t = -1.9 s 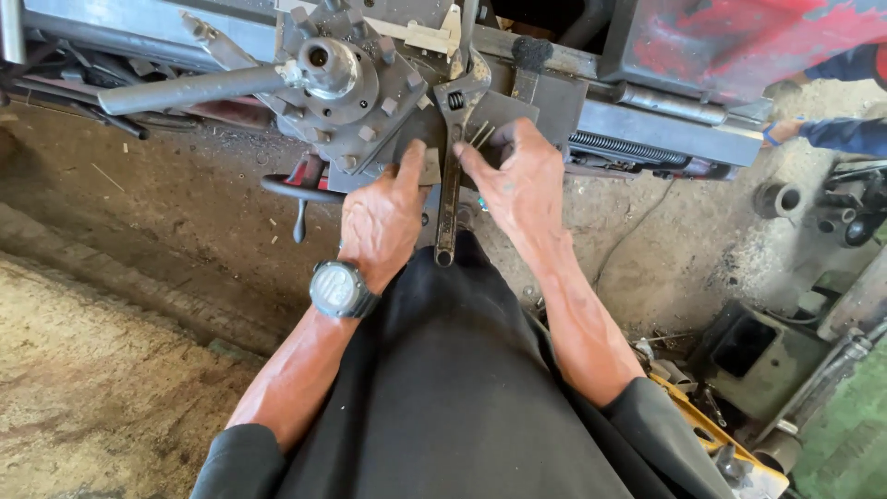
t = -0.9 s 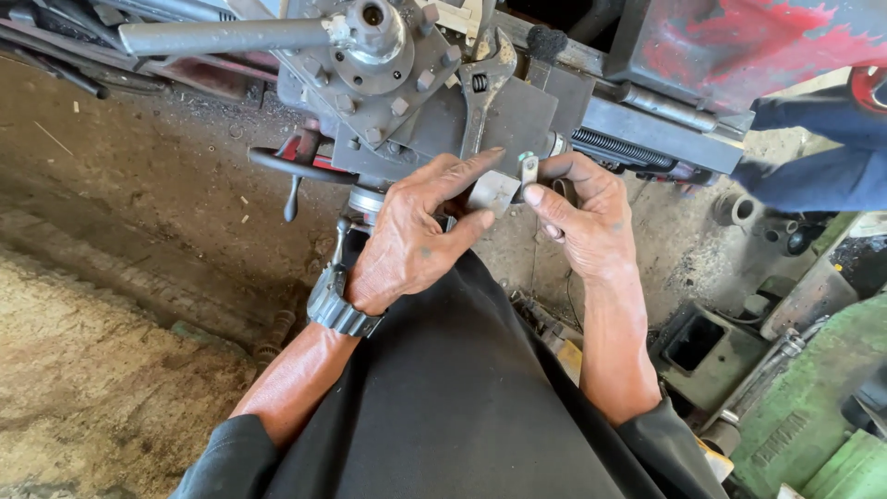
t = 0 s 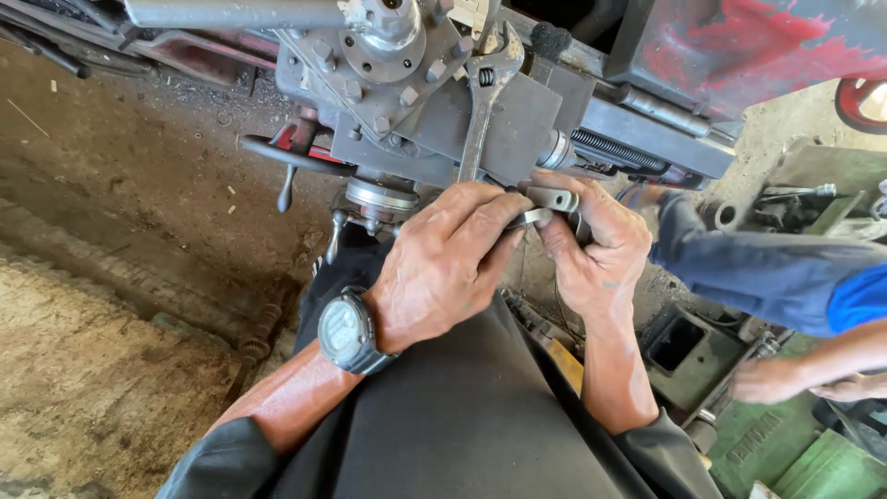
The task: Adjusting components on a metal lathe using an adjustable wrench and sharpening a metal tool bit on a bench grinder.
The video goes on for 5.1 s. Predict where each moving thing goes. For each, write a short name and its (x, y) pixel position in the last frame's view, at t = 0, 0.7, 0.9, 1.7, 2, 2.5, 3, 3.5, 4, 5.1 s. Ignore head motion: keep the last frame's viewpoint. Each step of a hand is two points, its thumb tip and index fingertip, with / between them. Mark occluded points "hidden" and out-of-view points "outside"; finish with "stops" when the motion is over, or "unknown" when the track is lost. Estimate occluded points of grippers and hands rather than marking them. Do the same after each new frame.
small square metal plate: (531, 218) (525, 225) (522, 227) (498, 222) (492, 220) (503, 218) (514, 215) (510, 127) (502, 125) (502, 125)
small metal bracket pieces with holes: (553, 200) (543, 205) (542, 208) (565, 167) (553, 170) (532, 193) (554, 206) (643, 220) (661, 230) (618, 245)
left hand: (526, 228)/(530, 198) (509, 240)/(518, 224) (502, 242)/(517, 224) (502, 227)/(500, 205) (499, 222)/(497, 198) (513, 237)/(510, 219) (538, 196)/(530, 192) (545, 139)/(548, 106) (630, 229)/(617, 223) (606, 253)/(598, 243)
right hand: (533, 206)/(533, 187) (533, 219)/(539, 200) (524, 221)/(533, 202) (589, 162)/(547, 167) (580, 169)/(525, 175) (560, 190)/(508, 198) (550, 211)/(544, 194) (636, 228)/(626, 208) (676, 242)/(647, 220) (625, 249)/(620, 233)

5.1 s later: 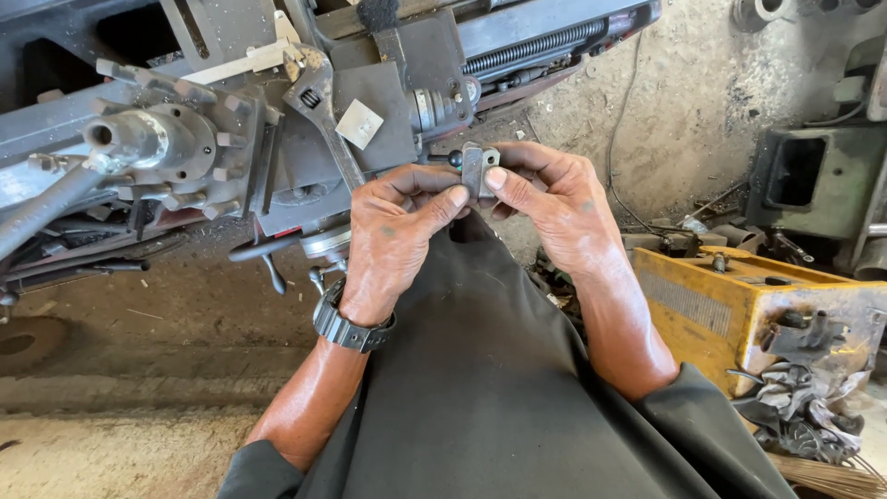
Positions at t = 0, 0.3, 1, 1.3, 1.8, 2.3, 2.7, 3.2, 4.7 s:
small metal bracket pieces with holes: (480, 172) (472, 178) (503, 196) (566, 187) (804, 68) outside outside outside outside
left hand: (466, 189)/(462, 181) (458, 197)/(454, 189) (495, 215)/(492, 208) (556, 197)/(551, 175) (802, 75)/(789, 63) outside outside outside outside
right hand: (486, 172)/(481, 158) (482, 182)/(477, 165) (494, 209)/(498, 197) (555, 199)/(560, 187) (789, 89)/(785, 81) outside outside outside outside

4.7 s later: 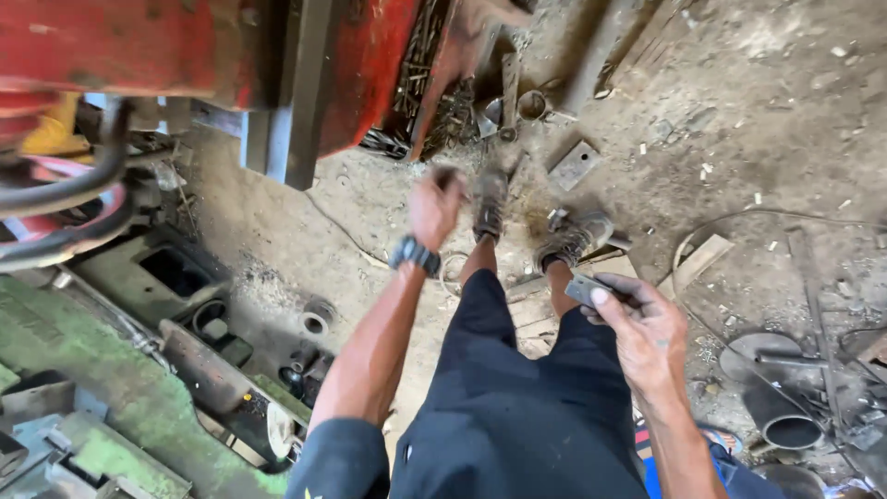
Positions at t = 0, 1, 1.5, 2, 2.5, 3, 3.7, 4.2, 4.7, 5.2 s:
small metal bracket pieces with holes: (588, 290) (591, 243) (699, 365) (759, 461) (695, 419) (600, 353) (674, 345) outside outside outside
small drill bit: hidden (533, 196) (670, 389) (705, 486) (650, 490) (530, 401) (620, 426) outside hidden hidden
left hand: (465, 177)/(467, 177) (527, 203)/(530, 188) (655, 403)/(664, 388) outside/(654, 496) outside/(624, 468) (520, 390)/(528, 377) (637, 425)/(658, 402) outside unknown
right hand: (600, 295)/(604, 280) (606, 248)/(622, 230) (687, 385)/(732, 371) (747, 485)/(794, 480) (694, 445)/(740, 427) (599, 365)/(624, 336) (654, 333)/(665, 312) outside outside outside

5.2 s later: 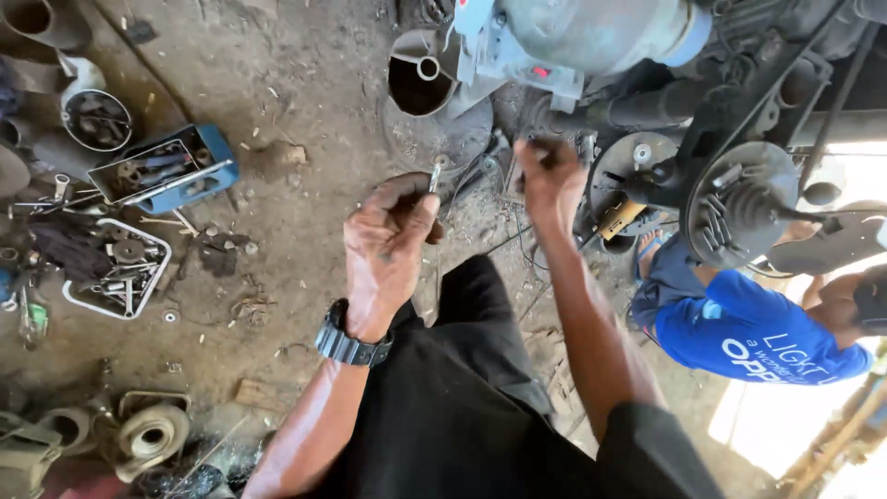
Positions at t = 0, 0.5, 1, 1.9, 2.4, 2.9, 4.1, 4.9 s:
small metal bracket pieces with holes: (538, 155) (520, 125) (499, 92) (488, 80) (489, 82) stops
small drill bit: (435, 177) (461, 64) (473, 24) stops
left hand: (432, 200)/(431, 188) (456, 82)/(449, 74) (467, 37)/(467, 26) (460, 34)/(459, 27) (461, 35)/(459, 26) (461, 35)/(460, 28) (462, 40)/(460, 34) (462, 42)/(461, 37)
right hand: (521, 135)/(529, 144) (541, 80)/(561, 73) (498, 55)/(494, 51) (484, 40)/(486, 49) stops

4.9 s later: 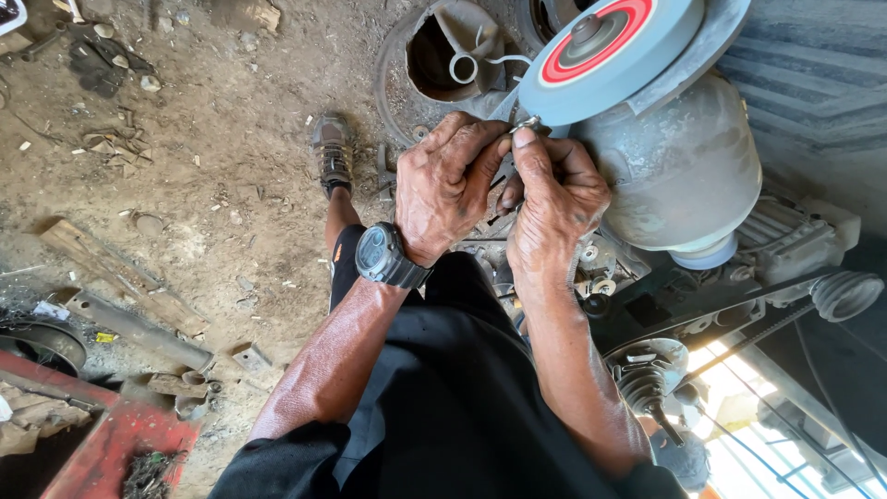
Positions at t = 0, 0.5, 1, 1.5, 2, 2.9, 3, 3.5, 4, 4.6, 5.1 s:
small metal bracket pieces with holes: (502, 189) (502, 193) (498, 196) (499, 195) (499, 193) (498, 194) (498, 194) (498, 194) (485, 184) (491, 127) (492, 126)
small drill bit: (525, 125) (528, 127) (525, 131) (525, 125) (523, 126) (524, 125) (525, 126) (525, 126) (511, 127) (517, 107) (520, 103)
left hand: (505, 140)/(508, 129) (507, 141)/(514, 129) (498, 154)/(506, 136) (500, 143)/(509, 127) (502, 143)/(510, 129) (502, 145)/(507, 135) (502, 144)/(506, 136) (501, 144)/(506, 136) (493, 133)/(502, 122) (496, 107)/(512, 85) (496, 93)/(517, 81)
right hand: (524, 133)/(523, 146) (523, 136)/(522, 147) (513, 139)/(518, 147) (516, 138)/(521, 141) (517, 137)/(520, 142) (518, 135)/(520, 142) (518, 135)/(520, 142) (518, 136)/(521, 144) (505, 135)/(507, 131) (495, 145)/(510, 118) (491, 146)/(510, 117)

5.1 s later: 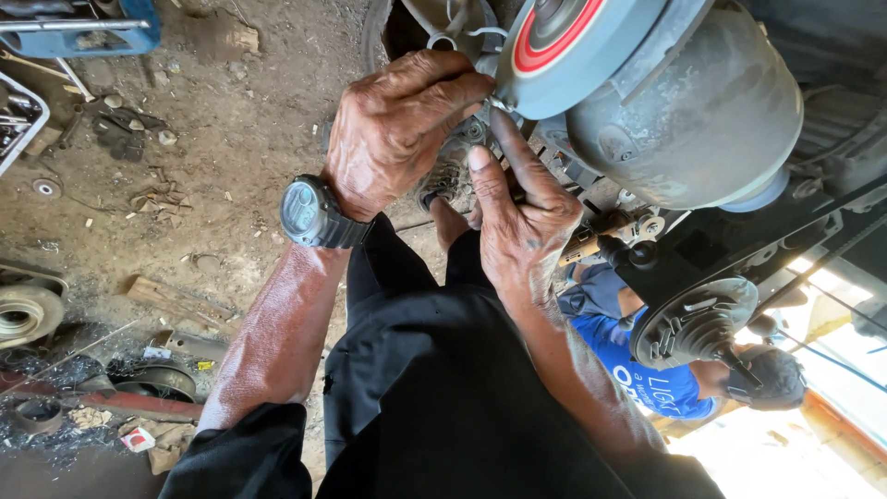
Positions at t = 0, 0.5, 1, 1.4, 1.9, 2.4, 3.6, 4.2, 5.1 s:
small drill bit: (498, 103) (500, 102) (500, 102) (500, 102) (500, 101) (492, 111) (495, 104) (495, 102) (365, 192)
left hand: (470, 99)/(488, 82) (472, 100)/(486, 78) (466, 102)/(486, 78) (466, 98)/(485, 80) (467, 98)/(485, 80) (466, 106)/(478, 87) (466, 101)/(484, 87) (468, 101)/(482, 87) (365, 213)/(377, 202)
right hand: (478, 157)/(492, 117) (473, 160)/(494, 116) (468, 161)/(476, 132) (468, 155)/(469, 139) (467, 156)/(471, 138) (466, 159)/(473, 138) (467, 157)/(474, 134) (465, 157)/(472, 135) (577, 145)/(566, 166)

